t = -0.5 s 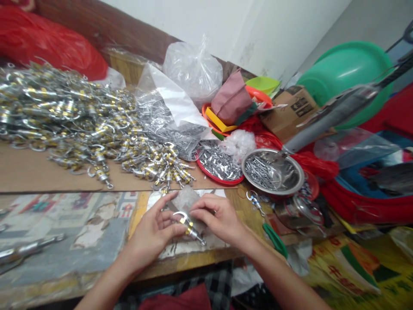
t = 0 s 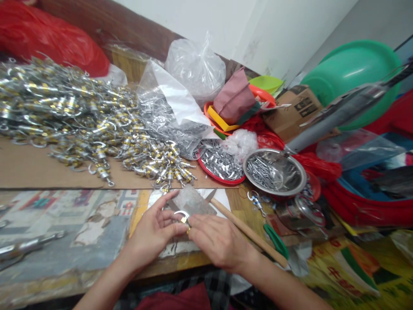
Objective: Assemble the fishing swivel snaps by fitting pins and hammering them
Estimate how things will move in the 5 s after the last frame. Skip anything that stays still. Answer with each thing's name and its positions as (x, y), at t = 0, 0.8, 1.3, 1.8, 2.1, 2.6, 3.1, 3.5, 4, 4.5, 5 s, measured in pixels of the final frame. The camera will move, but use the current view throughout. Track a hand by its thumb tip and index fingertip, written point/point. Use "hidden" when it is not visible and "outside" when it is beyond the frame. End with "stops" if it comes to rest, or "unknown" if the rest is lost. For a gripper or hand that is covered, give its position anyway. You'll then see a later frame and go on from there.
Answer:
small hammer with wooden handle: (239, 224) (239, 224) (239, 224) (239, 224) (239, 224) (240, 223) (242, 238) (238, 245) (241, 226) stops
silver swivel hook with gold bands: (187, 222) (190, 228) (189, 227) (185, 222) (187, 227) (191, 229) (191, 228) (191, 229) (190, 225) (188, 224) (186, 224)
left hand: (189, 225)/(178, 193) (192, 224)/(178, 192) (189, 224)/(179, 193) (188, 225)/(180, 194) (188, 224)/(191, 216) (187, 226)/(192, 219) (189, 224)/(185, 198) (189, 225)/(177, 191) (188, 225)/(186, 223) (182, 223)/(186, 215) (181, 225)/(189, 220)
right hand: (194, 236)/(187, 237) (208, 215)/(213, 192) (202, 215)/(190, 215) (198, 230)/(184, 222) (204, 233)/(186, 221) (231, 219)/(229, 212) (238, 244)/(227, 224) (230, 239)/(211, 220) (227, 181)/(223, 177) (210, 182)/(207, 182) (191, 221)/(188, 221)

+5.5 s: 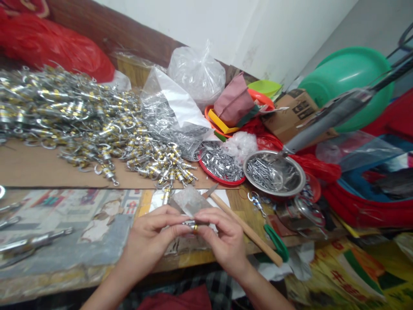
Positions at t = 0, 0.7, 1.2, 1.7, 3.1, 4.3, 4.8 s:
small hammer with wooden handle: (241, 223) (241, 223) (241, 223) (241, 223) (241, 223) (238, 238) (235, 214)
silver swivel hook with gold bands: (192, 225) (193, 227) (190, 222) (192, 225) (187, 219) (190, 225) (140, 221)
left hand: (187, 225)/(193, 225) (187, 224)/(192, 229) (192, 227)/(182, 198) (193, 228)/(183, 192) (191, 225)/(180, 192) (193, 224)/(178, 192) unknown
right hand: (197, 229)/(194, 221) (207, 235)/(192, 231) (212, 189)/(207, 189) (220, 172)/(215, 169) (197, 231)/(186, 221) (238, 241)/(224, 222) (229, 207)/(225, 201)

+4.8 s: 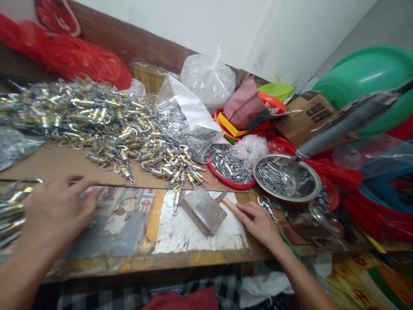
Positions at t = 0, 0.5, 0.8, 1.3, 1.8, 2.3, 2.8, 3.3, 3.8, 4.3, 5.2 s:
small hammer with wooden handle: (245, 217) (257, 226) stops
silver swivel hook with gold bands: (155, 217) (106, 210) (76, 206) stops
silver swivel hook with gold bands: (125, 172) (160, 193) (185, 209) (205, 220) (205, 218) (203, 217) (207, 217) (203, 223) (205, 221) (204, 226) (202, 227)
right hand: (238, 210)/(234, 204) (227, 172)/(226, 171) (237, 171)/(233, 170) (229, 172)/(227, 172) (214, 195)/(214, 187) (208, 224)/(213, 208) (218, 234)/(205, 225) (220, 231)/(202, 226) (211, 232)/(204, 221) (224, 172)/(220, 168) (198, 218)/(192, 216)

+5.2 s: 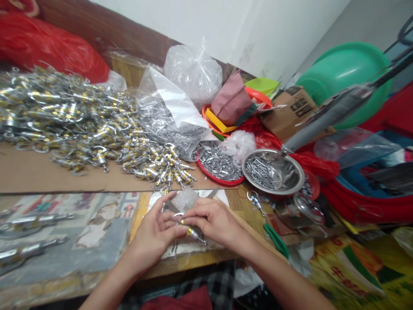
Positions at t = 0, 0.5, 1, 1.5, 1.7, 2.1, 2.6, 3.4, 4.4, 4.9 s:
small hammer with wooden handle: (245, 226) (238, 220) (245, 235) (244, 225) (239, 220) (241, 225) stops
left hand: (190, 226)/(176, 194) (191, 225)/(176, 194) (191, 225)/(174, 193) (191, 225)/(184, 210) (189, 224)/(187, 224) (187, 225)/(190, 224) (187, 227)/(192, 226) (187, 225)/(193, 224) (190, 224)/(191, 230) (194, 229)/(184, 203)
right hand: (185, 221)/(179, 219) (231, 214)/(232, 201) (247, 239)/(233, 220) (239, 227)/(234, 210) (230, 209)/(226, 205) (219, 170)/(221, 166) (220, 171)/(222, 166) (223, 167)/(220, 168) (206, 240)/(192, 238) (195, 238)/(190, 231)

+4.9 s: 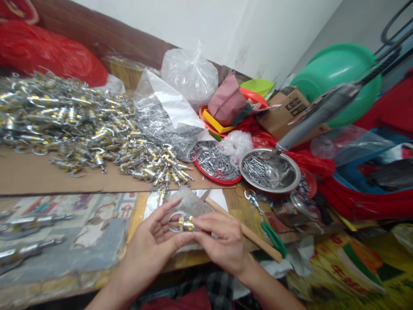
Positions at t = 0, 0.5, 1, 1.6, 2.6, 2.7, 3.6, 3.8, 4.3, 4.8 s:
small hammer with wooden handle: (242, 227) (242, 227) (242, 227) (242, 227) (235, 239) (237, 230) (234, 221) stops
left hand: (189, 227)/(181, 203) (187, 222)/(175, 196) (187, 221)/(173, 193) (186, 223)/(178, 196) (188, 223)/(172, 194) (187, 224)/(175, 199) (185, 225)/(191, 224) (188, 225)/(192, 223) (183, 222)/(183, 197) (186, 225)/(187, 229)
right hand: (190, 235)/(186, 229) (222, 173)/(215, 164) (204, 192)/(200, 193) (204, 227)/(188, 220) (232, 239)/(219, 218) (232, 230)/(225, 211) (222, 172)/(220, 169) (224, 172)/(221, 173) (190, 219)/(183, 221) (202, 237)/(188, 233)

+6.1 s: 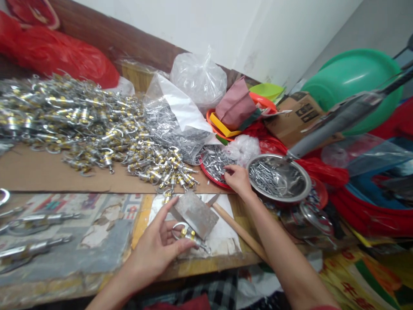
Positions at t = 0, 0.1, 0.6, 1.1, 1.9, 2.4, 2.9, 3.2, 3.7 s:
small hammer with wooden handle: (239, 230) (239, 230) (239, 230) (239, 230) (245, 244) (247, 234) (238, 227) stops
silver swivel hook with gold bands: (190, 235) (192, 233) (192, 232) (188, 230) (194, 234) (143, 224) (25, 230) stops
silver swivel hook with gold bands: (168, 196) (168, 196) (168, 196) (168, 196) (168, 196) (168, 196) (168, 196) (166, 196) (174, 209)
left hand: (194, 237)/(177, 199) (194, 236)/(176, 198) (194, 235)/(177, 197) (194, 235)/(178, 196) (195, 235)/(177, 196) (160, 227)/(145, 193) (116, 194)/(120, 189) (169, 198)/(172, 189) (176, 209)/(175, 193)
right hand: (223, 174)/(220, 169) (219, 180)/(216, 179) (205, 224)/(198, 227) (190, 220)/(182, 219) (241, 247)/(228, 225) (239, 234)/(234, 217) (232, 191)/(228, 186) (218, 174)/(216, 173) (225, 169)/(222, 168)

